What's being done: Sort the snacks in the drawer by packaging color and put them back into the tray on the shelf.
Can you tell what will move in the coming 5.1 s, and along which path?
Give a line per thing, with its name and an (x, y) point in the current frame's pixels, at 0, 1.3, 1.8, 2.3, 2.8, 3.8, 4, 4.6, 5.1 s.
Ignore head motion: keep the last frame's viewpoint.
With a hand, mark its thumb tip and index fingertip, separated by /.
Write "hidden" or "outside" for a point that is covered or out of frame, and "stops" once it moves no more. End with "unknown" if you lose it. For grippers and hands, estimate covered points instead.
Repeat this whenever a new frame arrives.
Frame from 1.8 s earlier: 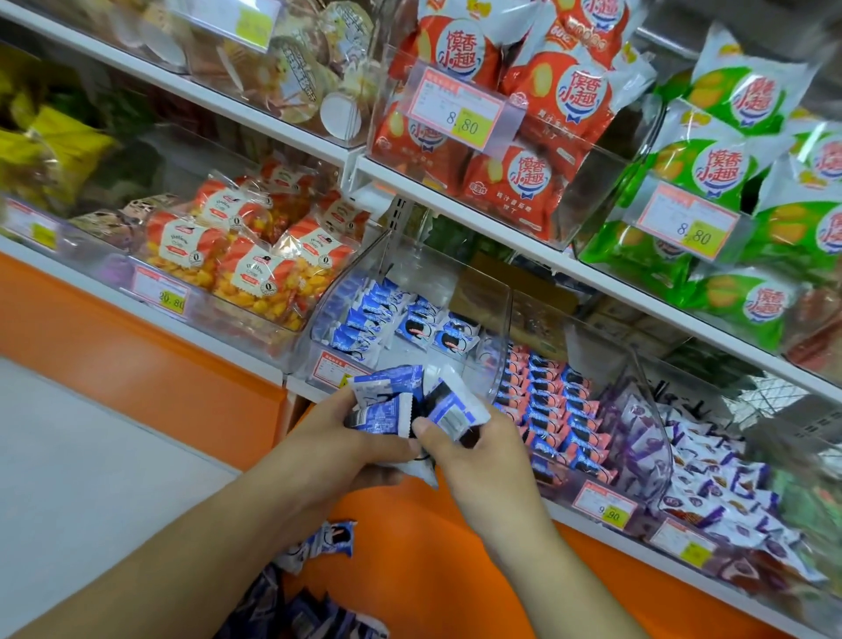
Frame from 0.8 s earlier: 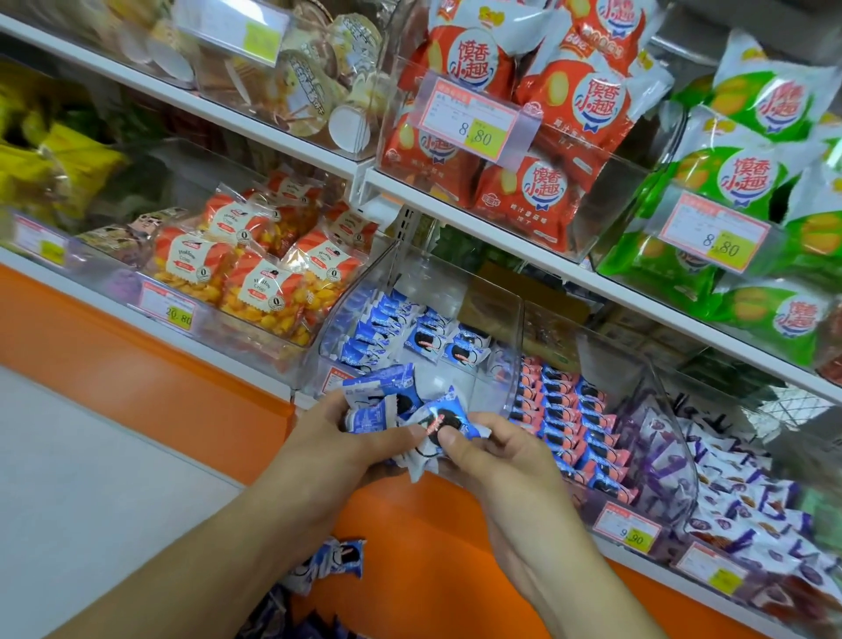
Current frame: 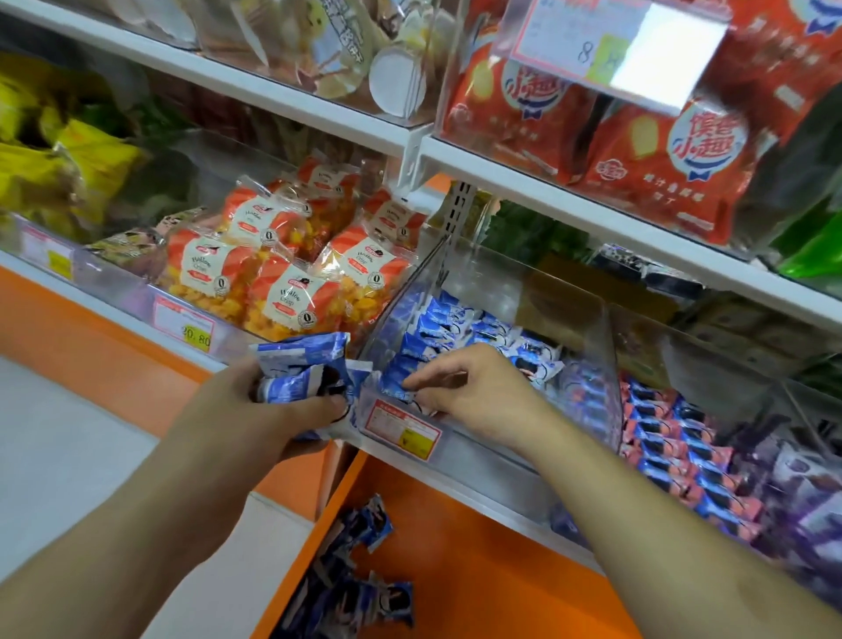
blue cookie packet: (405, 379) (414, 394) (410, 399) (404, 397) (400, 394) hidden hidden hidden hidden
blue cookie packet: (303, 353) (316, 361) (317, 362) (317, 361) (316, 362) (491, 372) (513, 372) (483, 356) (475, 360)
blue cookie packet: (296, 386) (305, 394) (305, 396) (305, 395) (304, 394) (371, 426) stops
left hand: (342, 406)/(326, 365) (348, 408)/(333, 369) (350, 409)/(334, 373) (349, 411)/(334, 372) (348, 407)/(330, 370) (436, 452)/(427, 403) (437, 446)/(425, 398) (427, 438)/(417, 397) (429, 439)/(419, 400)
right hand: (418, 396)/(405, 386) (445, 399)/(442, 399) (432, 419)/(430, 408) (431, 425)/(416, 398) (419, 412)/(406, 391) (494, 385)/(488, 325) (511, 380)/(503, 348) (500, 370)/(502, 354) (489, 367)/(481, 350)

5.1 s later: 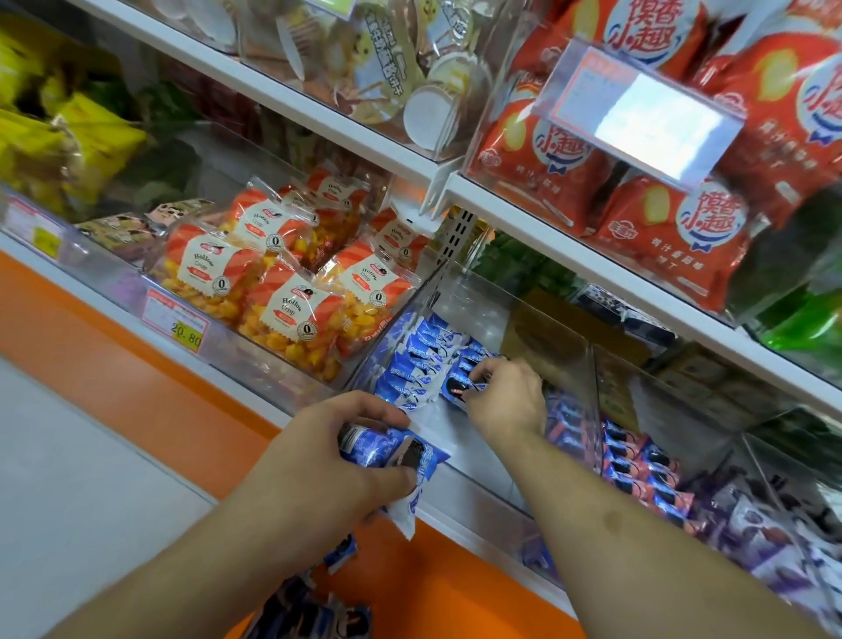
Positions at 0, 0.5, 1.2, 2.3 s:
blue cookie packet: (412, 469) (421, 443) (475, 405) (465, 405)
blue cookie packet: (367, 447) (368, 438) (388, 441) (395, 416)
left hand: (422, 466)/(415, 426) (427, 461)/(419, 410) (444, 460)/(431, 408) (408, 461)/(400, 385)
right hand: (475, 394)/(469, 376) (467, 391)/(453, 391) (473, 408)/(486, 381) (495, 436)/(443, 382)

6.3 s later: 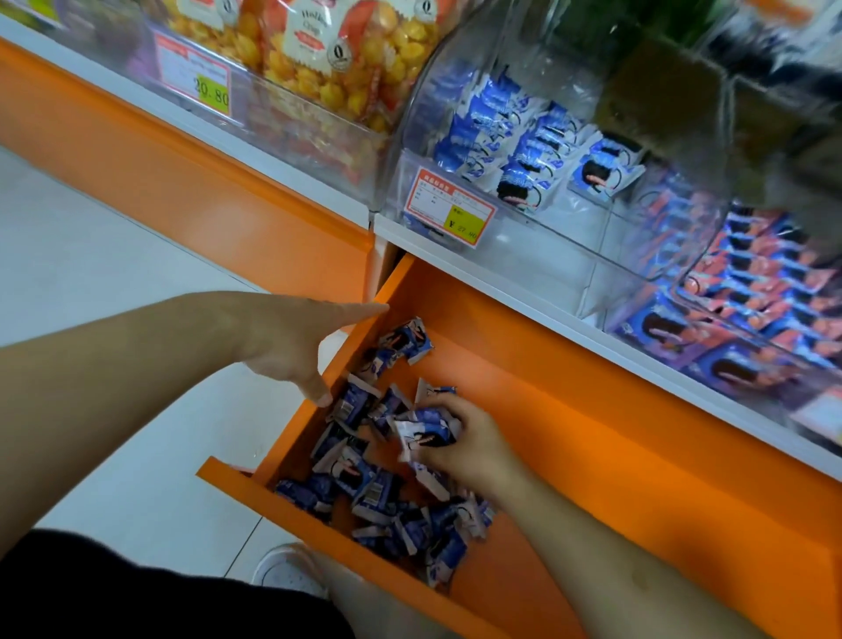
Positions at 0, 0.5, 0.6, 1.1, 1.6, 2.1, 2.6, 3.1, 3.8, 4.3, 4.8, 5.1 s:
blue cookie packet: hidden hidden (668, 285) (749, 247) (639, 159) (614, 174) (533, 179) (516, 201) hidden hidden hidden hidden
blue cookie packet: hidden hidden hidden (579, 159) (555, 174) (519, 130) (430, 96) (435, 117) (565, 134) (547, 152) (545, 141) (538, 141)
blue cookie packet: (428, 430) (594, 284) (585, 251) (535, 213) (525, 211) (490, 178) (412, 141) (424, 152) (483, 142) (450, 162) (437, 142) (443, 176)
blue cookie packet: (432, 477) (563, 396) (593, 381) (566, 305) (546, 308) (499, 268) (421, 223) (432, 231) (488, 235) (472, 248) (463, 238) (463, 269)
right hand: (409, 452)/(416, 403) (553, 328)/(602, 202) (579, 334)/(631, 178) (763, 239)/(763, 212) (675, 196)/(659, 195) (607, 210)/(664, 97) (544, 199)/(557, 159) (520, 208)/(538, 178) (567, 119)/(561, 108) (562, 210)/(540, 164) (553, 170)/(550, 138) (531, 150)/(575, 94)

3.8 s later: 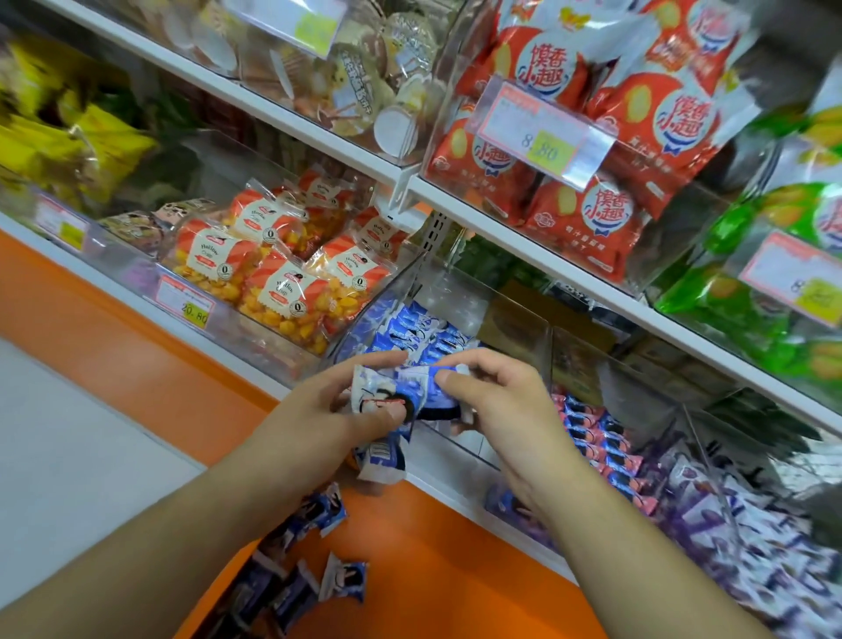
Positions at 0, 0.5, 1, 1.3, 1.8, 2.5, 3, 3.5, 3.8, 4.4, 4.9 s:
blue cookie packet: (434, 391) (423, 403) (426, 385) (422, 385) (419, 402) (421, 402) (422, 403) hidden hidden hidden hidden
blue cookie packet: (383, 399) (364, 403) (356, 389) (359, 406) (344, 393) (387, 396) (452, 364) (419, 399) (423, 406) (415, 390) (415, 403)
blue cookie packet: (383, 458) (374, 462) (369, 453) (368, 473) (344, 456) (384, 457) (351, 462) stops
left hand: (411, 410)/(420, 358) (402, 385)/(406, 399) (399, 402)/(392, 381) (403, 420)/(394, 398) (376, 404)/(360, 391) (395, 417)/(398, 394) (372, 408)/(372, 405) (364, 421)/(370, 407) stops
right hand: (438, 376)/(433, 371) (432, 438)/(417, 413) (430, 407)/(430, 383) (416, 396)/(445, 358) (424, 416)/(425, 396) (415, 391)/(412, 398) (455, 376)/(462, 362) (423, 409)/(432, 382) (431, 421)/(436, 395) (420, 397)/(422, 376) (420, 424)/(431, 413)

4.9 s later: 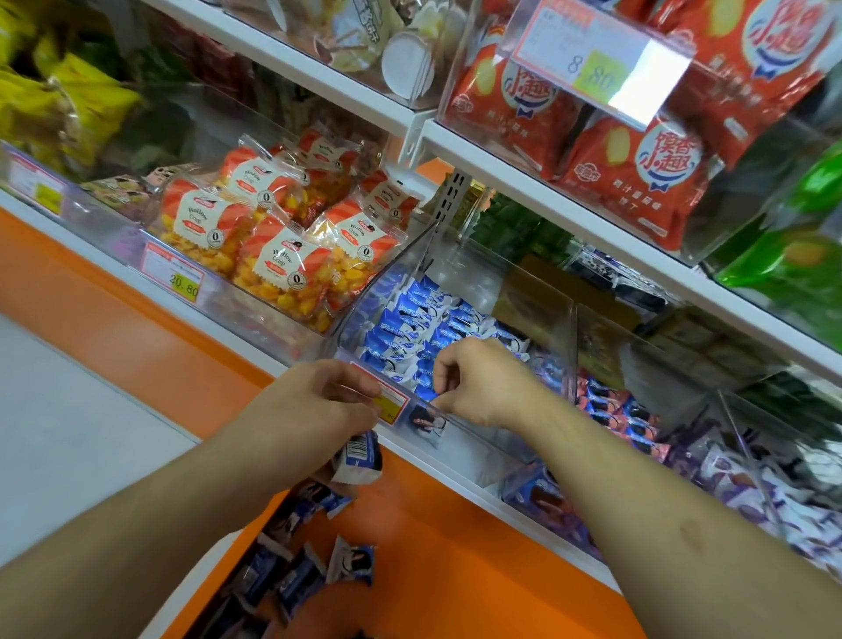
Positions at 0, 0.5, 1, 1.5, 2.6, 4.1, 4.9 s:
blue cookie packet: (358, 456) (390, 407) (436, 386) (455, 408) (509, 355) (501, 363) (501, 363)
left hand: (377, 404)/(381, 391) (369, 424)/(411, 374) (422, 378)/(406, 393) (454, 408)/(452, 389) (500, 356)/(503, 346) (280, 534)/(303, 452) unknown
right hand: (433, 408)/(444, 397) (458, 416)/(424, 370) (458, 376)/(462, 363) (498, 424)/(505, 376) (552, 418)/(564, 361) (254, 545)/(304, 471) (366, 594)/(390, 522)

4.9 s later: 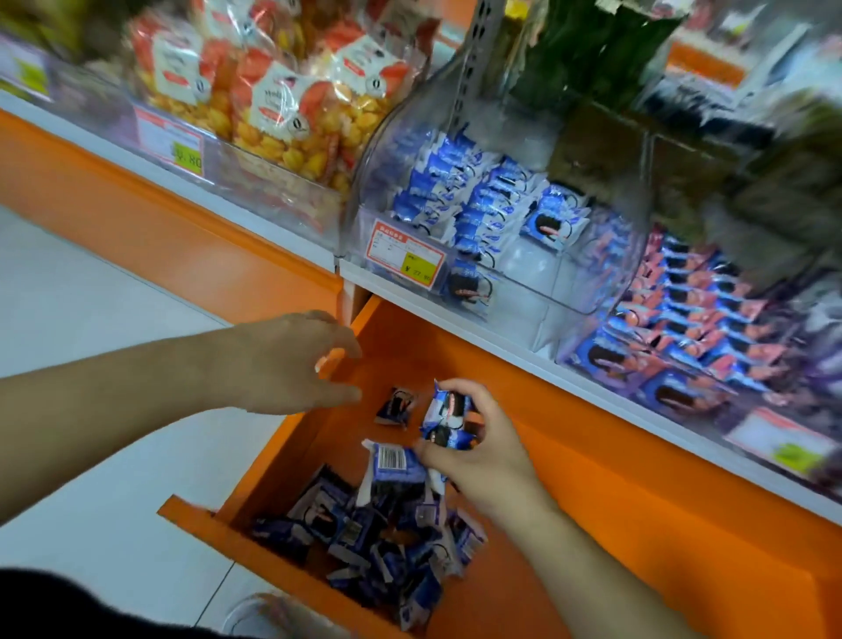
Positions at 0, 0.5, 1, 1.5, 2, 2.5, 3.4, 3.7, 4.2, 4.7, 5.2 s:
blue cookie packet: (451, 414) (651, 330) (710, 378) (689, 296) (623, 205) (536, 221) hidden hidden hidden hidden hidden
blue cookie packet: hidden hidden hidden hidden hidden hidden hidden (546, 233) (585, 194) (535, 180) (537, 233)
bunch of blue cookie packets: (399, 469) (560, 446) (602, 457) (591, 389) (521, 304) (467, 243) (484, 218) (467, 190) (451, 205) (455, 218) (440, 224)
right hand: (416, 449)/(434, 387) (590, 402)/(645, 281) (695, 390)/(728, 301) (657, 324)/(716, 242) (616, 214)/(651, 154) (557, 230)/(548, 210) (536, 229)/(483, 197) (549, 208)/(532, 175) (584, 211)/(548, 155) (559, 174)/(553, 157) (554, 223)/(543, 220)

